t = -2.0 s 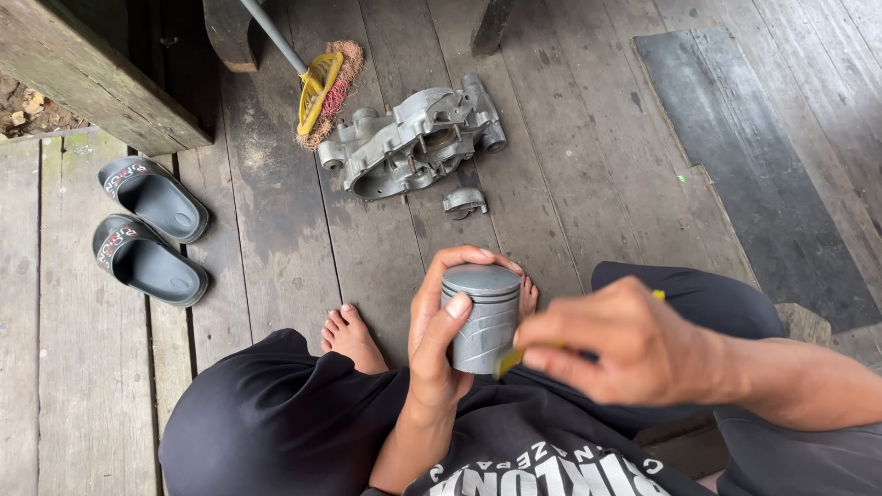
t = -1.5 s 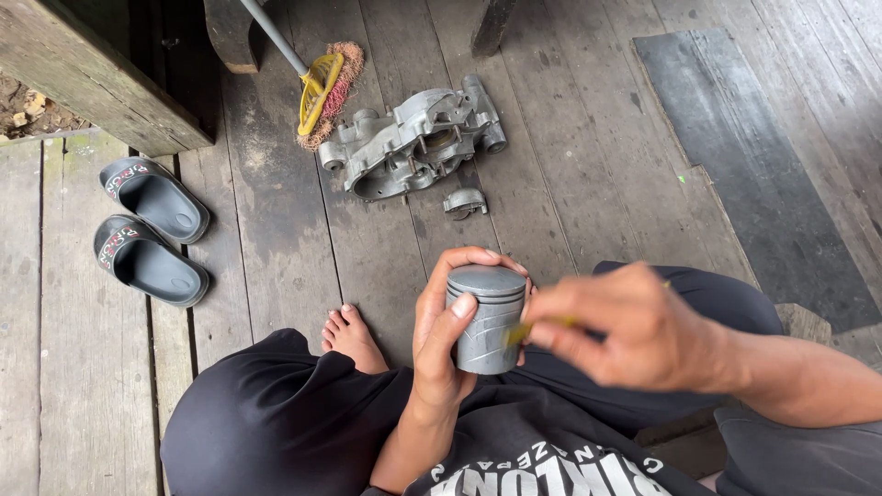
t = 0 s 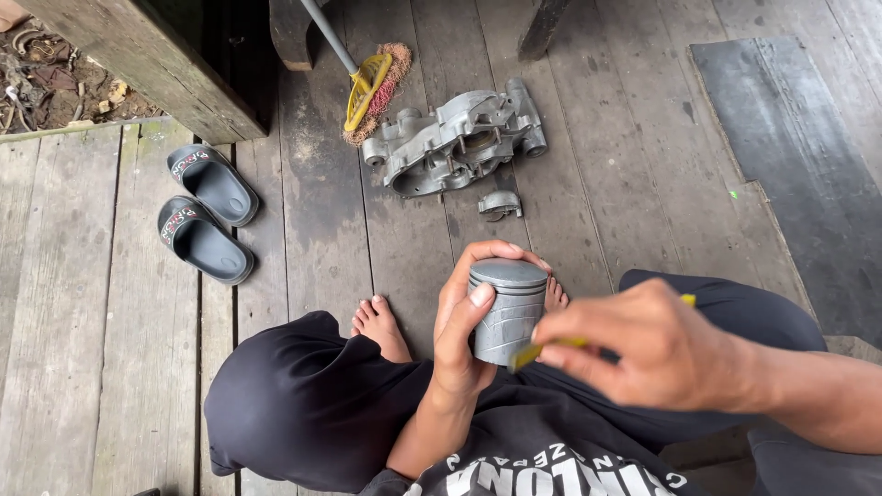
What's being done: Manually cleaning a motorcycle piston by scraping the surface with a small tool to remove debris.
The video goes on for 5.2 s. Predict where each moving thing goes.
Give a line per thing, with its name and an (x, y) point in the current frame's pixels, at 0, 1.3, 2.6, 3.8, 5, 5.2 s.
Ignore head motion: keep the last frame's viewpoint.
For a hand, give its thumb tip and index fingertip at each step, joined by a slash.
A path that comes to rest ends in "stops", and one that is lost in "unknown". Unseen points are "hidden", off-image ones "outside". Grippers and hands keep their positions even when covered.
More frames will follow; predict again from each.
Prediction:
small yellow scraping tool: (576, 340) (604, 293) (578, 346) (596, 314) (580, 342) (580, 342)
right hand: (552, 358)/(548, 341) (576, 307)/(575, 282) (552, 360)/(554, 347) (568, 330)/(568, 308) (556, 357)/(554, 340) (553, 358)/(551, 340)

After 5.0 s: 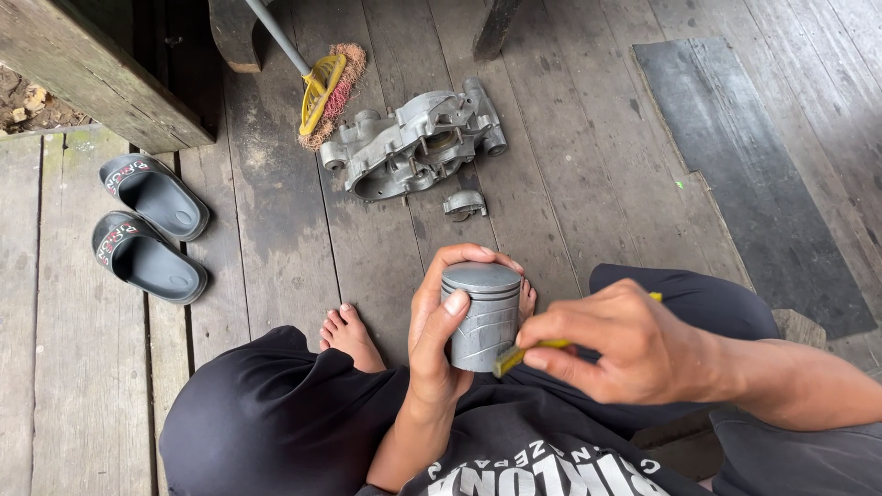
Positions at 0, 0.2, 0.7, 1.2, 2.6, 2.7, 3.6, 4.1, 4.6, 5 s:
small yellow scraping tool: (557, 343) (557, 342) (568, 310) (577, 306) (577, 305) (564, 342) (557, 349) (563, 336) (563, 340) (577, 307)
right hand: (534, 360)/(531, 342) (531, 361)/(528, 343) (541, 326)/(539, 304) (548, 320)/(547, 304) (552, 318)/(550, 296) (535, 359)/(532, 342) (535, 359)/(531, 351) (534, 352)/(531, 335) (534, 350)/(532, 338) (550, 321)/(548, 305)

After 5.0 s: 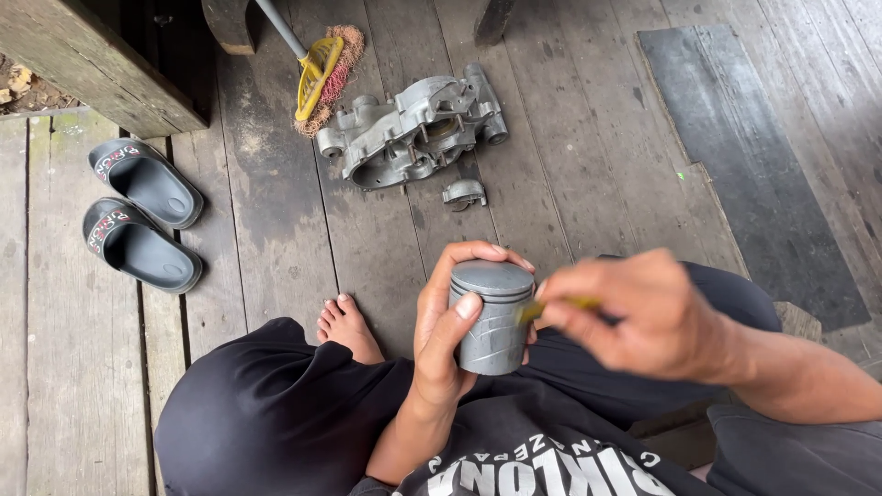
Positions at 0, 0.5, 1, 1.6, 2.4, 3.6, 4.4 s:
small yellow scraping tool: (579, 300) (568, 317) (560, 337) (574, 314) (564, 342) (574, 312) (578, 312)
right hand: (551, 315)/(550, 299) (539, 330)/(539, 318) (538, 342)/(532, 334) (545, 326)/(548, 310) (537, 347)/(533, 341) (546, 323)/(545, 308) (550, 322)/(552, 306)

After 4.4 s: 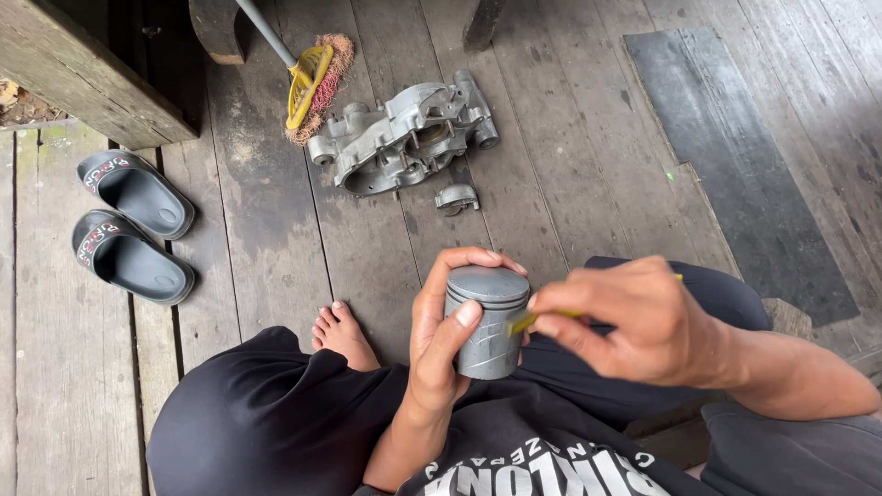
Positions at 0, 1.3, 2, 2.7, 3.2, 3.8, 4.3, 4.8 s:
small yellow scraping tool: (569, 313) (552, 355) (577, 306) (584, 302) stops
left hand: (475, 312)/(493, 259) (473, 311)/(493, 259) (438, 313)/(489, 253) (471, 329)/(496, 243) (467, 332)/(496, 246) stops
right hand: (542, 324)/(543, 307) (532, 360)/(525, 353) (553, 324)/(553, 302) (559, 327)/(556, 297) stops

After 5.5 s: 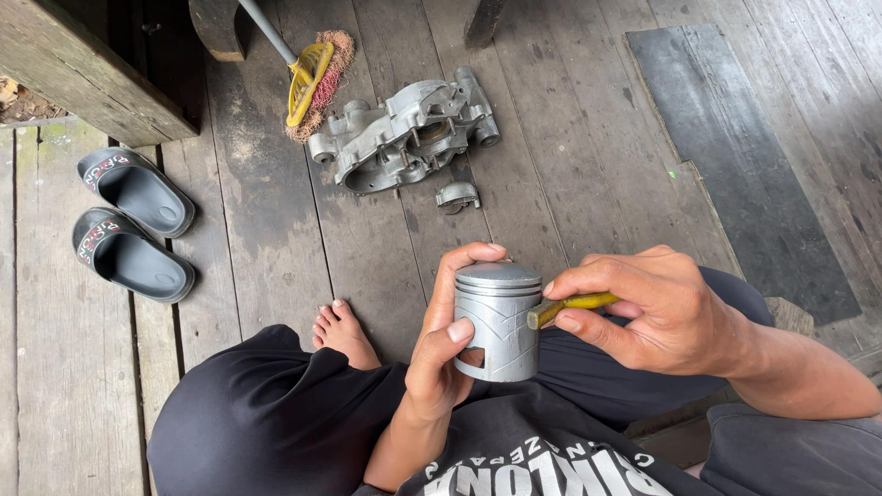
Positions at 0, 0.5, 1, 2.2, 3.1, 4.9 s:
small yellow scraping tool: (587, 300) (587, 300) (587, 300) (589, 296) (590, 294) (662, 396)
right hand: (563, 324)/(557, 292) (563, 325)/(557, 294) (564, 324)/(556, 292) (566, 321)/(558, 289) (566, 319)/(562, 287) outside

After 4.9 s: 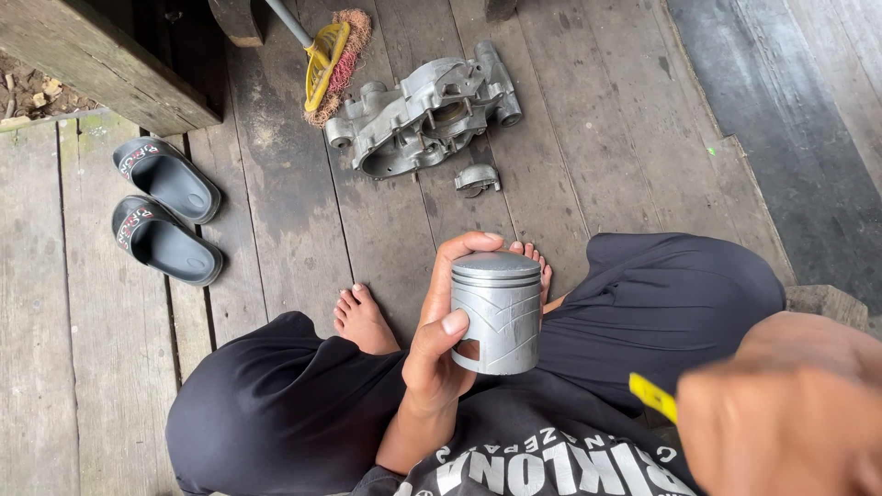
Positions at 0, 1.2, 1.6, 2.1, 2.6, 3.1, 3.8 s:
small yellow scraping tool: (664, 402) (572, 340) (581, 293) (580, 297) (577, 320) (569, 336) (565, 340)
right hand: outside (538, 351)/(538, 336) (553, 307)/(560, 288) (553, 311)/(560, 296) (552, 332)/(551, 318) (539, 341)/(540, 332) (542, 351)/(539, 341)

